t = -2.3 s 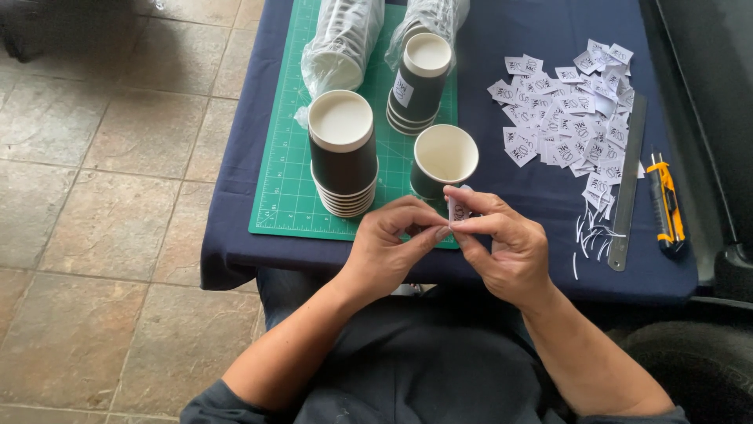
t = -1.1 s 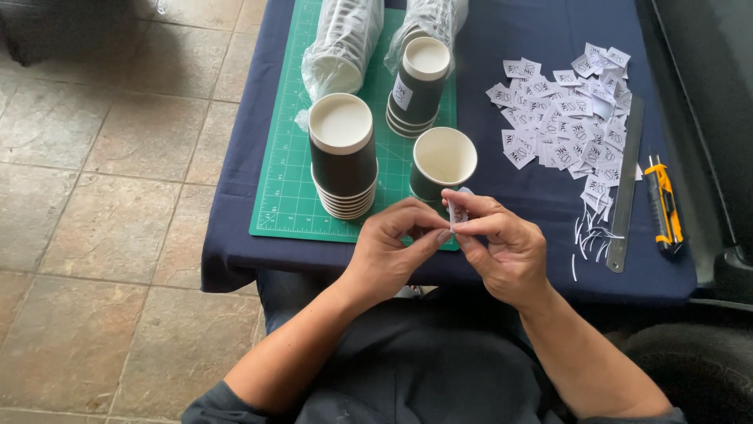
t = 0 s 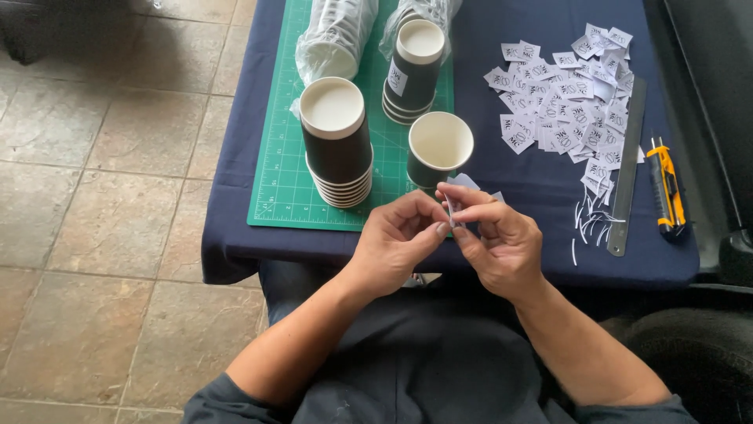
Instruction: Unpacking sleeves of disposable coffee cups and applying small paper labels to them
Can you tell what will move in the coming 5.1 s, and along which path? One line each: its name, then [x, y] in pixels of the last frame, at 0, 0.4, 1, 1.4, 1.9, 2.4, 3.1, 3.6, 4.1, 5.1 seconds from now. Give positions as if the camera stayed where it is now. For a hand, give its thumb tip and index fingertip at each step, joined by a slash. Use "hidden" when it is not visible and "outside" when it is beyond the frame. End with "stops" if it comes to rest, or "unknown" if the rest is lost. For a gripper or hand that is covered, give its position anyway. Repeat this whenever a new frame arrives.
black paper cup: [439, 152] [439, 152] [439, 152] [439, 152] [439, 152] [442, 151] [444, 165] [433, 172] stops
small white printed label: [451, 210] [444, 209] [577, 164] [495, 193] [475, 202] [528, 121] [475, 176] [495, 172] [485, 175] [448, 182]
white label backing paper: hidden [441, 210] [487, 185] hidden hidden hidden hidden hidden hidden hidden
left hand: [450, 225]/[450, 219] [446, 226]/[449, 226] [463, 206]/[465, 221] [490, 211]/[493, 198] [456, 211]/[464, 203] [472, 175]/[415, 123] [433, 147]/[452, 149] [448, 187]/[429, 154] [442, 174]/[437, 152] [417, 163]/[425, 137]
right hand: [448, 230]/[452, 218] [459, 223]/[460, 224] [609, 171]/[596, 175] [502, 211]/[504, 211] [482, 199]/[485, 197] [498, 184]/[527, 134] [496, 175]/[490, 175] [517, 172]/[509, 172] [507, 173]/[500, 174] [464, 178]/[463, 183]

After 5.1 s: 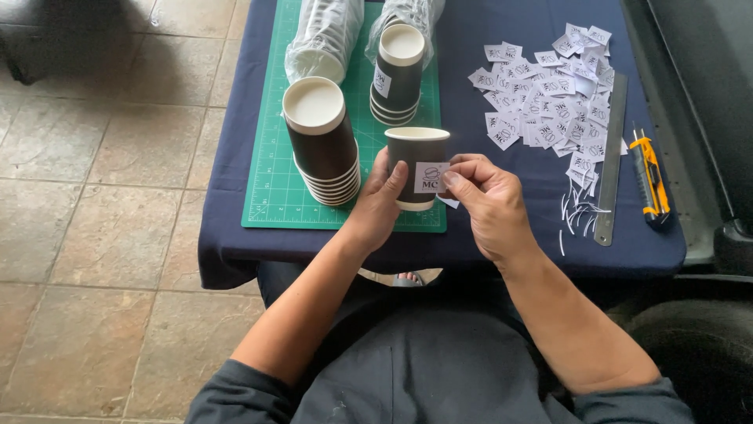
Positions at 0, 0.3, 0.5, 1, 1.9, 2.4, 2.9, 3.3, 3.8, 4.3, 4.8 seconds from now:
black paper cup: [416, 168] [416, 168] [416, 167] [412, 168] [417, 170] [431, 31] [397, 52] stops
black paper cup: [320, 127] [320, 127] [320, 127] [320, 127] [320, 127] [320, 127] [320, 127] [320, 127] [341, 134] [371, 166] [416, 135]
stack of plain black paper cups: [327, 168] [327, 168] [327, 168] [327, 168] [327, 168] [327, 168] [327, 168] [327, 168] [344, 172] [364, 198] [298, 150]
small white printed label: [432, 178] [429, 177] [428, 176] [426, 175] [420, 179] [405, 39] [378, 69] stops
left hand: [402, 161]/[409, 136] [401, 162]/[409, 135] [402, 162]/[409, 136] [421, 172]/[412, 145] [415, 165]/[399, 137] [434, 199]/[446, 182] [434, 202]/[445, 186] [411, 209]/[412, 189] [375, 177]/[298, 116] [391, 216]/[322, 137] [335, 179]/[246, 135]
right hand: [447, 174]/[447, 179] [443, 172]/[443, 179] [443, 171]/[443, 178] [427, 176]/[443, 177] [404, 205]/[443, 139] [416, 36]/outside [440, 50]/[455, 21] [505, 124]/[520, 109] [380, 150]/[398, 69] [338, 198]/[350, 125] [392, 165]/[413, 104]

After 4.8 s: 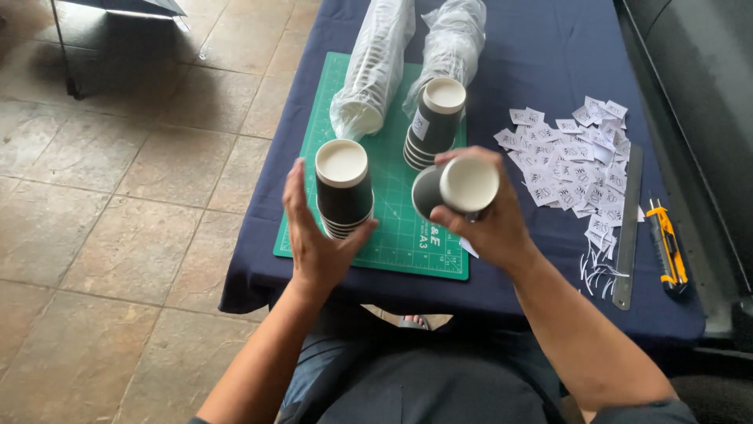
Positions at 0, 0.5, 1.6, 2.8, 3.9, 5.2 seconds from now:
black paper cup: [455, 188] [427, 262] [431, 204] [443, 203] stops
small white printed label: hidden hidden [525, 138] [474, 251] [479, 243] [480, 246]
left hand: [371, 219]/[300, 173] [427, 265]/[432, 243] [443, 224]/[419, 176] [458, 250]/[457, 255] [468, 260]/[470, 254] [465, 265]/[466, 261]
right hand: [431, 214]/[455, 161] [432, 294]/[423, 244] [527, 133]/[531, 127] [457, 268]/[468, 258] [469, 265]/[474, 257] [470, 264]/[473, 263]

